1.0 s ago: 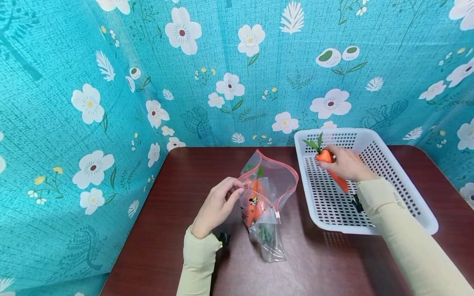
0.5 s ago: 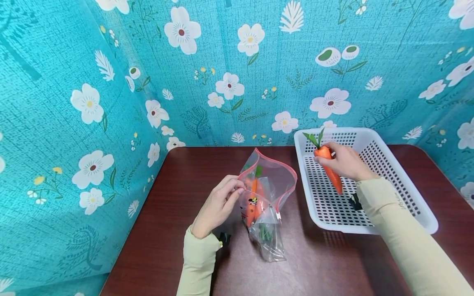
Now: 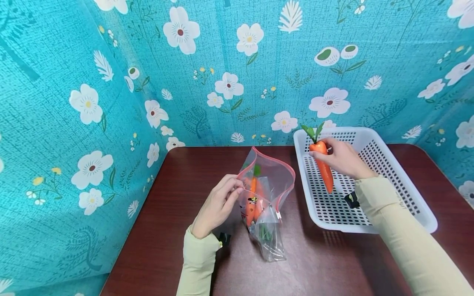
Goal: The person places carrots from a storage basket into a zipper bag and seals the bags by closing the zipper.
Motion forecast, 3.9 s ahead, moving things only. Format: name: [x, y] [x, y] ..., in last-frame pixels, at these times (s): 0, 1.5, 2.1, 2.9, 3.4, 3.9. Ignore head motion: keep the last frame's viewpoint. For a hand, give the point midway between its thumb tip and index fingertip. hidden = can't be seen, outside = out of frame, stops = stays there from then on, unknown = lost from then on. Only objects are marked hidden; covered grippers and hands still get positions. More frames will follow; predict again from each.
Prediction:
orange carrot with green leaves: [323, 162] [310, 161] [301, 157] [283, 154] [276, 159] [273, 163]
right hand: [319, 149] [307, 147] [303, 137] [286, 136] [278, 145] [274, 150]

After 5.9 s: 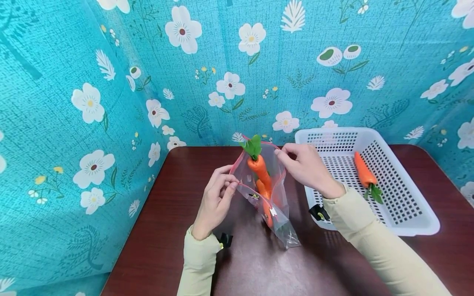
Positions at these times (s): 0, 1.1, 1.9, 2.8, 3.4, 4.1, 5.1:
orange carrot with green leaves: [260, 173] [258, 175] [261, 178] [264, 191] stops
right hand: [287, 158] [286, 157] [266, 160] [290, 148] [341, 133] [360, 162] [366, 172]

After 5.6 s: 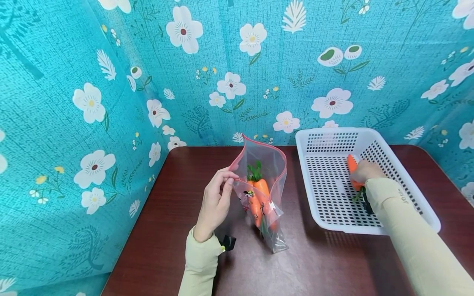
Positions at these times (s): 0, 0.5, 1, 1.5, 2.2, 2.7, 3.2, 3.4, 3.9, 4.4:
orange carrot with green leaves: [355, 173] [353, 173] [353, 173] [350, 171] [349, 164] [347, 157] [345, 151] [343, 148] [334, 141] [319, 136]
right hand: [362, 178] [359, 179] [358, 180] [357, 176] [354, 168] [352, 161] [349, 152] [345, 147] [336, 139] [320, 133]

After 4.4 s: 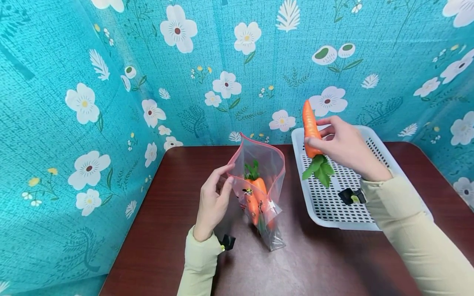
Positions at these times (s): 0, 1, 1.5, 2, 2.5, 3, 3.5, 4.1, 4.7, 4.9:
clear zipper bag with red seal: [259, 191] [259, 191] [259, 191] [259, 192] [259, 192] [260, 192] [261, 189] [256, 193] [252, 196] [250, 196]
orange carrot with green leaves: [312, 134] [273, 134] [269, 130] [267, 133] [262, 141] [248, 187] [251, 183] [247, 198] [245, 204] [246, 208]
left hand: [237, 173] [239, 174] [239, 174] [240, 174] [241, 175] [239, 174] [240, 176] [241, 178] [239, 183] [239, 183]
right hand: [315, 132] [276, 134] [273, 130] [270, 135] [266, 142] [279, 150] [286, 161] [276, 172] [265, 205] [262, 210]

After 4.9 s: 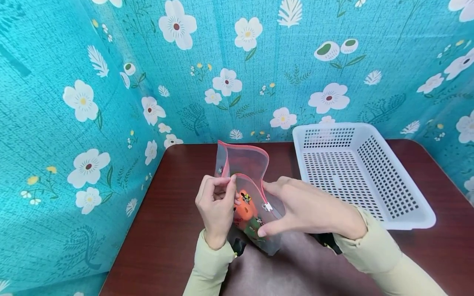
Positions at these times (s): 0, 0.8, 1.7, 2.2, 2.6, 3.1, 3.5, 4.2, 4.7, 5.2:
clear zipper bag with red seal: [249, 195] [261, 188] [267, 181] stops
orange carrot with green leaves: [244, 206] [249, 199] [260, 196] [261, 202] [261, 203] [262, 203] [262, 202] [262, 200] stops
left hand: [238, 182] [242, 166] [274, 154] [296, 155] [297, 159] [295, 159] [295, 159] [290, 158] [286, 159] [283, 159]
right hand: [260, 209] [294, 169] [302, 155] [301, 162] [300, 163] [300, 161] [300, 161] [302, 161] [302, 160] [304, 158]

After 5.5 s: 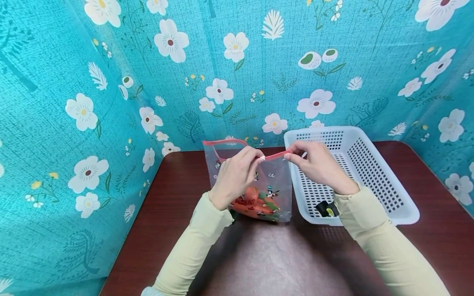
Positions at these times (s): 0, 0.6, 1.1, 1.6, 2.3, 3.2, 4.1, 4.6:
left hand: [268, 160] [265, 161] [260, 159] [253, 158] [246, 157] [234, 157] [220, 156] [213, 157]
right hand: [290, 159] [293, 158] [297, 157] [300, 157] [302, 157] stops

